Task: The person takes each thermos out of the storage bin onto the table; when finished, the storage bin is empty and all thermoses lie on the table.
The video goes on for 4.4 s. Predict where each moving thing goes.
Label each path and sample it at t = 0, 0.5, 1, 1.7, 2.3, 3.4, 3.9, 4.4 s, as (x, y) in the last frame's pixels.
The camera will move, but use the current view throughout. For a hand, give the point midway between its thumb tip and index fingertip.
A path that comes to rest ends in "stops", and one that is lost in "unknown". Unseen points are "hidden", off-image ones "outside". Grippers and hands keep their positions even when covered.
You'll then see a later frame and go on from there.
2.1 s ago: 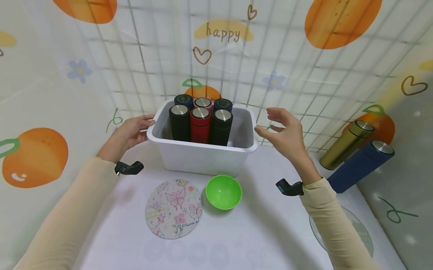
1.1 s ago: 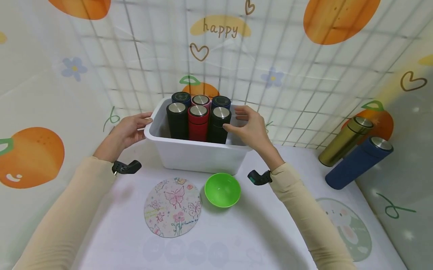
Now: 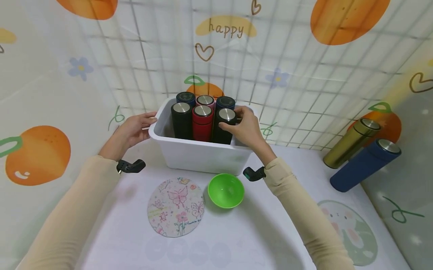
black thermos with silver lid: (224, 127) (223, 129) (228, 129) (235, 126) (241, 120) (264, 104) (276, 101) (289, 99)
right hand: (225, 118) (224, 119) (228, 120) (236, 116) (245, 107) (277, 87) (291, 83) (307, 82)

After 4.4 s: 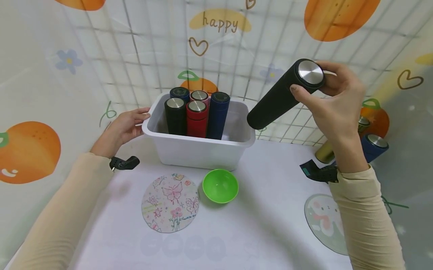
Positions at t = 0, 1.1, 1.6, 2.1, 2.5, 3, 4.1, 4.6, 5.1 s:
black thermos with silver lid: (283, 94) (308, 108) (313, 116) (317, 121) (321, 125) (320, 130) (319, 136) (316, 136) (314, 137)
right hand: (301, 78) (324, 91) (328, 99) (333, 104) (335, 107) (334, 111) (333, 117) (329, 118) (327, 118)

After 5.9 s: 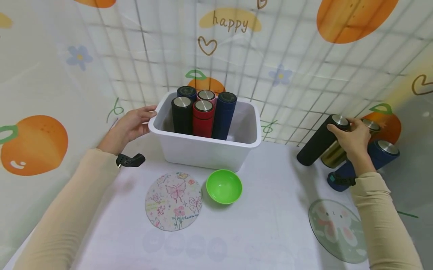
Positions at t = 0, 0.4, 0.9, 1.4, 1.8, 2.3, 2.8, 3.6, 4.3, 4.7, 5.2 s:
right hand: (336, 121) (336, 121) (344, 115) (342, 105) (330, 99) (310, 94) (289, 91) (272, 89) (258, 88) (250, 88) (246, 87)

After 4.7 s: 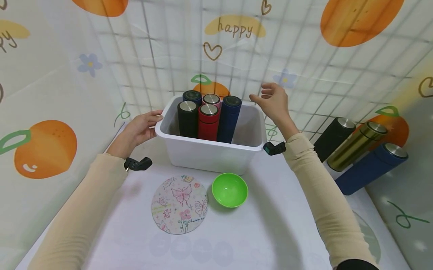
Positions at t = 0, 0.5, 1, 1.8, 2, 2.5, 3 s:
right hand: (254, 91) (250, 90) (239, 97) (227, 103) stops

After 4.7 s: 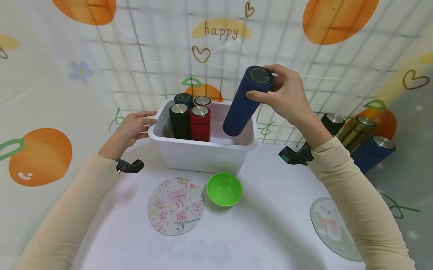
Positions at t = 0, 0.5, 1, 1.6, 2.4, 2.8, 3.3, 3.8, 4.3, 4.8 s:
blue thermos with dark lid: (247, 101) (265, 97) (285, 95) (319, 108) (336, 127) (338, 139) (334, 148) (332, 152) stops
right hand: (250, 83) (269, 78) (296, 75) (328, 90) (349, 105) (350, 118) (344, 132) (342, 136) stops

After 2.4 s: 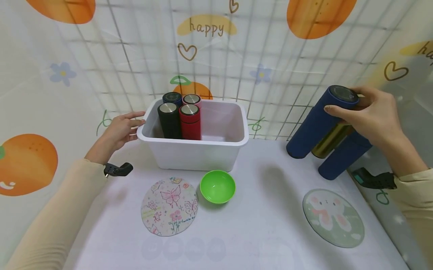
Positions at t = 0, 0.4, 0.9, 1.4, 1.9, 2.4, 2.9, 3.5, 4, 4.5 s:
blue thermos with dark lid: (321, 121) (323, 133) (315, 141) (314, 145) (314, 147) (313, 147) (311, 146) stops
right hand: (335, 99) (336, 111) (331, 125) (329, 129) (328, 133) (330, 132) (330, 131) (329, 131) (331, 125) (337, 117)

